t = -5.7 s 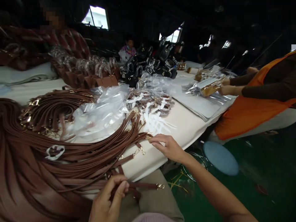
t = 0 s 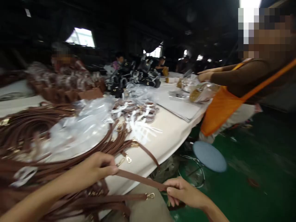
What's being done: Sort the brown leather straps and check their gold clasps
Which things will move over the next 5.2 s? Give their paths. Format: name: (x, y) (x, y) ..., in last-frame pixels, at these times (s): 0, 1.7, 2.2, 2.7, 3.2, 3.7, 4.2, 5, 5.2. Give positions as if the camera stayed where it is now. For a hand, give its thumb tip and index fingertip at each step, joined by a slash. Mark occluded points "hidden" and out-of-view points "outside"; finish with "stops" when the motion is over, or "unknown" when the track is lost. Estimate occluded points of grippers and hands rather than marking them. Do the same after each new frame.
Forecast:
brown leather strap with gold clasp and plain tip: (141, 179) (129, 137) (158, 159) (150, 166) (143, 164) (139, 168) (137, 169) stops
brown leather strap with gold buckle: hidden (90, 120) (118, 172) (112, 186) (121, 184) (117, 187) (117, 191) (113, 197) (111, 193)
left hand: (121, 168)/(110, 178) (36, 128)/(53, 108) unknown
right hand: (163, 184)/(159, 193) (108, 146)/(110, 132) (146, 170)/(132, 157) (136, 172)/(130, 178) (131, 170)/(131, 178) (128, 176)/(125, 178) (124, 178)/(126, 181) (122, 182)/(122, 183) (121, 182)/(119, 182)

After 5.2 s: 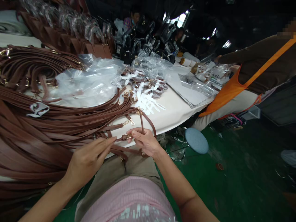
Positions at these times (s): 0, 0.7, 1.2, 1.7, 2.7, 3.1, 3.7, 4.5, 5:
brown leather strap with gold clasp and plain tip: (142, 128) (141, 131) (129, 146) (128, 138) (135, 146) (134, 146) (150, 143) stops
brown leather strap with gold buckle: (120, 139) (117, 144) (115, 146) (123, 144) (125, 151) (124, 150) (137, 146) (135, 144) (137, 148)
left hand: (111, 147)/(116, 139) (120, 147)/(119, 138) (116, 147)/(116, 138) (124, 151)/(126, 140) (125, 145)/(125, 139) (126, 146)/(125, 139) (136, 148)/(141, 139) (137, 147)/(133, 146) unknown
right hand: (131, 133)/(127, 134) (144, 133)/(138, 139) (135, 146)/(132, 155) (133, 143)/(128, 152) (145, 142)/(134, 134) (141, 143)/(137, 138) (151, 141)/(143, 141) (145, 144)/(143, 147) unknown

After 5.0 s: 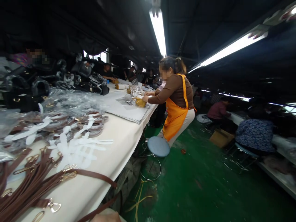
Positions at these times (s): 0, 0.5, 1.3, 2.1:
brown leather strap with gold clasp and plain tip: (96, 216) (98, 211) outside outside

